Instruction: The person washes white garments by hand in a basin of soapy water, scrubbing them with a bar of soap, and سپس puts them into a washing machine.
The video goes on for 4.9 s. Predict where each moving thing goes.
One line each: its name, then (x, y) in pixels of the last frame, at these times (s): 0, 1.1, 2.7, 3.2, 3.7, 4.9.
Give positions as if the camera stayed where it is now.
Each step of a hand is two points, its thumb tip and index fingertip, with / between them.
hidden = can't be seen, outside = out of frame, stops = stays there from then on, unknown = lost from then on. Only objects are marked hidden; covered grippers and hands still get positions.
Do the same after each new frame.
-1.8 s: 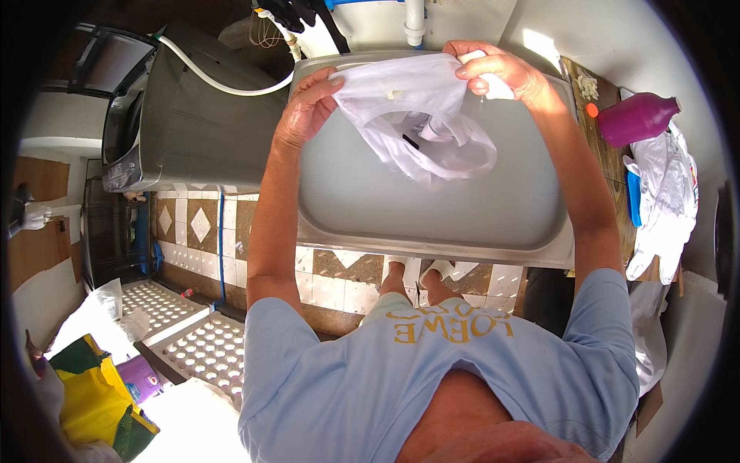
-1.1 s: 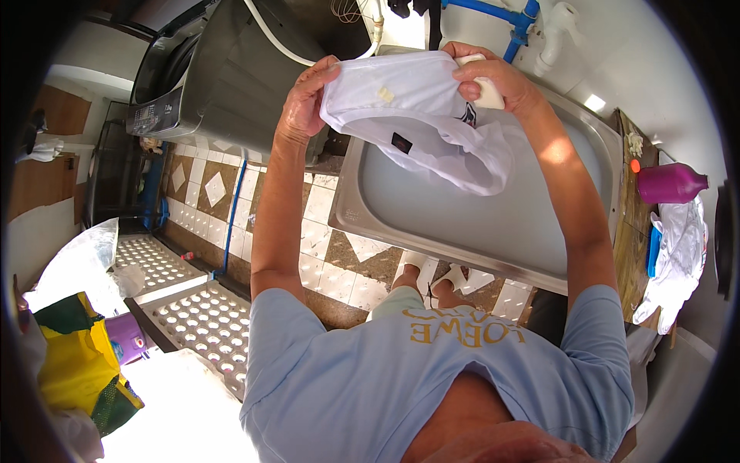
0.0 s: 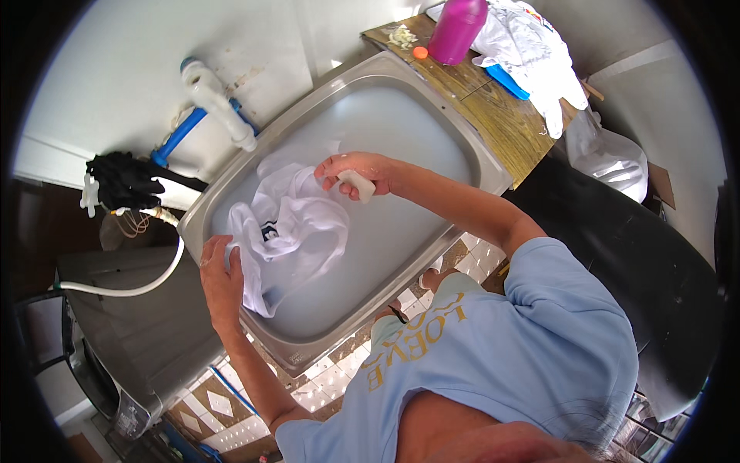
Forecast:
bar of soap: (357, 184) (474, 101) stops
white T-shirt with colorful logo: hidden (539, 42) (665, 224) (632, 273) (590, 317) (583, 317)
left hand: (234, 250)/(230, 237) (530, 57)/(517, 43) (665, 172)/(658, 132) (617, 361)/(640, 311) (614, 276)/(595, 271) (547, 175)/(556, 174)
right hand: (327, 175)/(321, 178) (544, 43)/(547, 36) unknown

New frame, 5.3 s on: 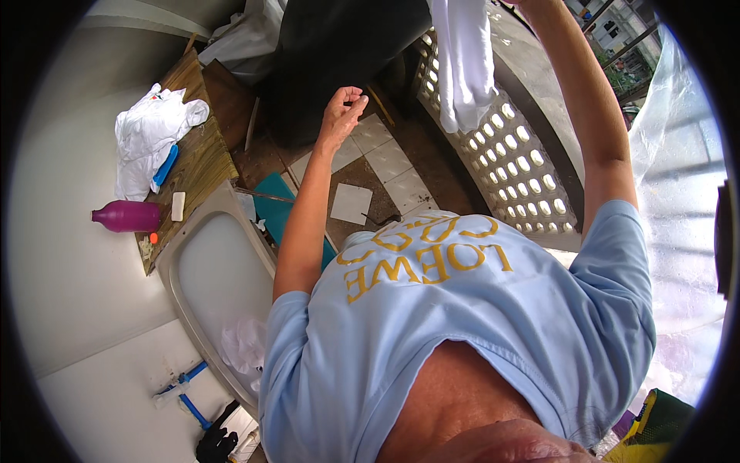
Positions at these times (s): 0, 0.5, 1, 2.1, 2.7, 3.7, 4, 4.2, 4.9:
white T-shirt with colorful logo: (465, 58) (453, 96) (500, 101) (339, 60) (322, 80) (335, 107) (364, 119) (364, 108) (352, 129)
left hand: (365, 96)/(360, 93) (391, 104)/(374, 92) (418, 131)/(419, 120) (169, 43)/(162, 39) (168, 71)/(181, 59) (202, 50)/(211, 45) (263, 41)/(267, 20) (274, 49)/(271, 24) (335, 78)/(336, 67)
right hand: outside outside outside outside outside outside outside (333, 20)/outside (318, 4)/(305, 16)

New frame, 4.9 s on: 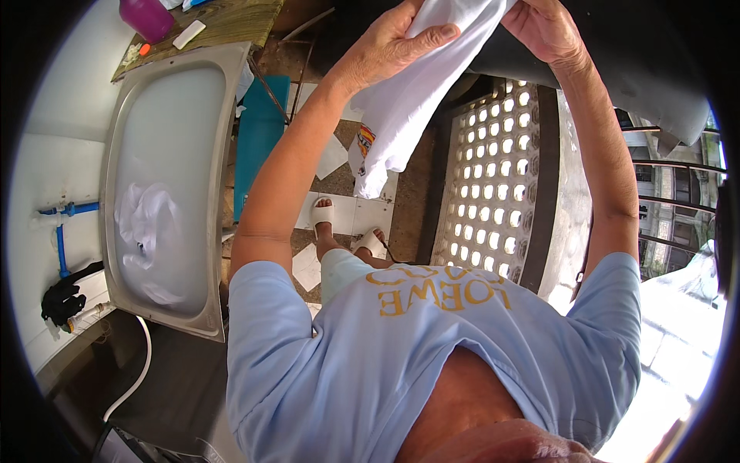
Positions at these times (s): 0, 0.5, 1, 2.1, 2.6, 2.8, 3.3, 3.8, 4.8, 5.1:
white T-shirt with colorful logo: (416, 87) (502, 81) (460, 53) (417, 40) outside (443, 2) outside (383, 49) (470, 56) (460, 67)
left hand: (450, 36)/(455, 30) (359, 60)/(351, 71) outside unknown

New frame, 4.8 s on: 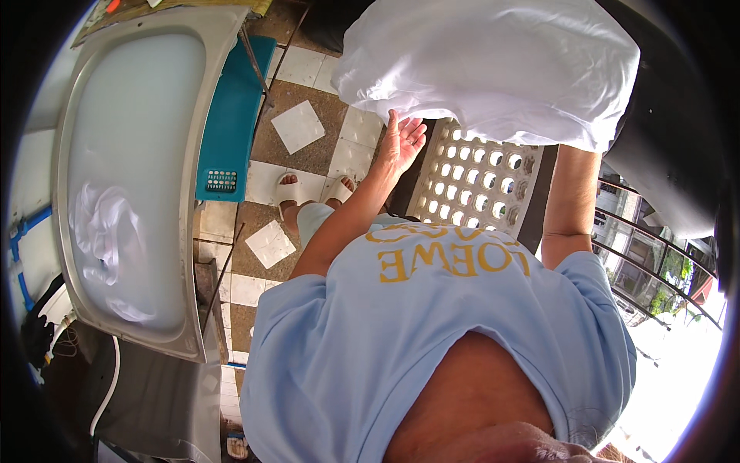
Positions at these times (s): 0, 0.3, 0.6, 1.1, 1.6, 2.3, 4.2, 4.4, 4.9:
bar of soap: outside outside outside outside outside outside outside (117, 8) (114, 89)
white T-shirt with colorful logo: (491, 69) (480, 81) (470, 84) (447, 51) hidden (130, 118) (115, 123) (114, 127) (112, 140)
left hand: (393, 111)/(410, 118) (382, 114)/(376, 104) (352, 118)/(346, 104) (273, 64)/(240, 31) unknown
right hand: (597, 89)/(589, 79) (574, 110)/(567, 101) (518, 74)/(509, 66) (528, 27)/(517, 16) unknown

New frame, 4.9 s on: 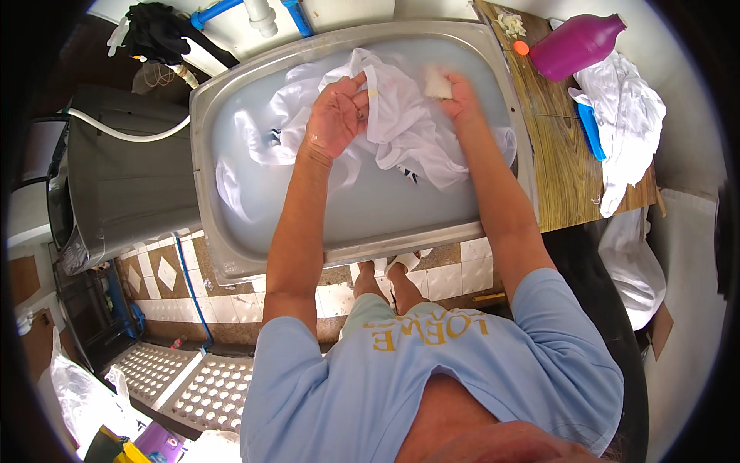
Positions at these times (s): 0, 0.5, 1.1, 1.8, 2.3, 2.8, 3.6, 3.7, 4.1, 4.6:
bar of soap: (437, 82) (376, 84) (362, 110) (433, 81) (395, 86) (429, 90) (517, 90) (522, 87) (527, 94) (527, 94)
white T-shirt with colorful logo: (405, 122) (423, 145) (426, 128) (407, 127) (439, 150) (426, 132) (405, 122) (415, 117) (368, 112) (376, 151)
left hand: (344, 77)/(374, 73) (334, 81)/(390, 77) (324, 86)/(386, 84) (328, 81)/(409, 81) (334, 87)/(403, 88) (327, 79)/(401, 83) (324, 91)/(320, 84) (330, 96)/(319, 76) (445, 115)/(433, 111) (389, 120)/(392, 120)
right hand: (439, 68)/(434, 62) (369, 92)/(363, 76) (354, 129)/(345, 114) (443, 50)/(420, 52) (384, 87)/(384, 70) (436, 62)/(415, 63) (503, 99)/(515, 76) (508, 111)/(519, 86) (432, 155)/(424, 138) (418, 86)/(412, 83)

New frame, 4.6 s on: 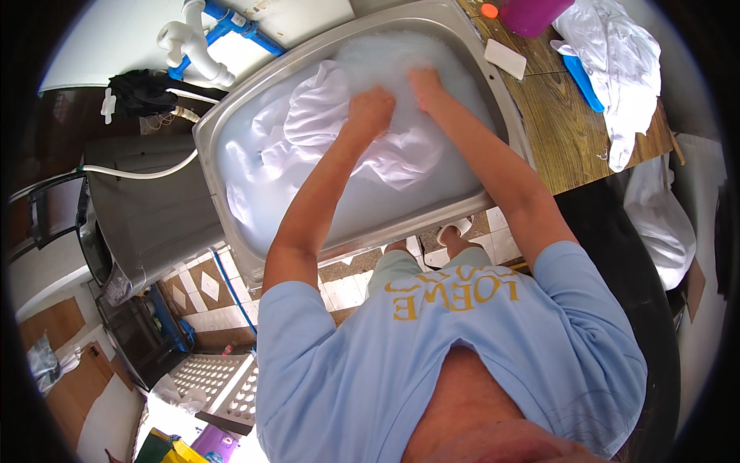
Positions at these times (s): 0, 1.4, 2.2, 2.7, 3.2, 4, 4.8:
white T-shirt with colorful logo: (370, 145) (336, 128) stops
plain white garment: (619, 67) (614, 83) (625, 220) (581, 364) (547, 372) (497, 450) (550, 357)
left hand: (380, 112)/(383, 111) (410, 126)/(407, 111) (532, 129)/(546, 118) (619, 368)/(650, 340) (599, 384)/(597, 379) outside (589, 357)/(588, 353)
right hand: (401, 72)/(395, 71) (632, 61)/(631, 62) unknown

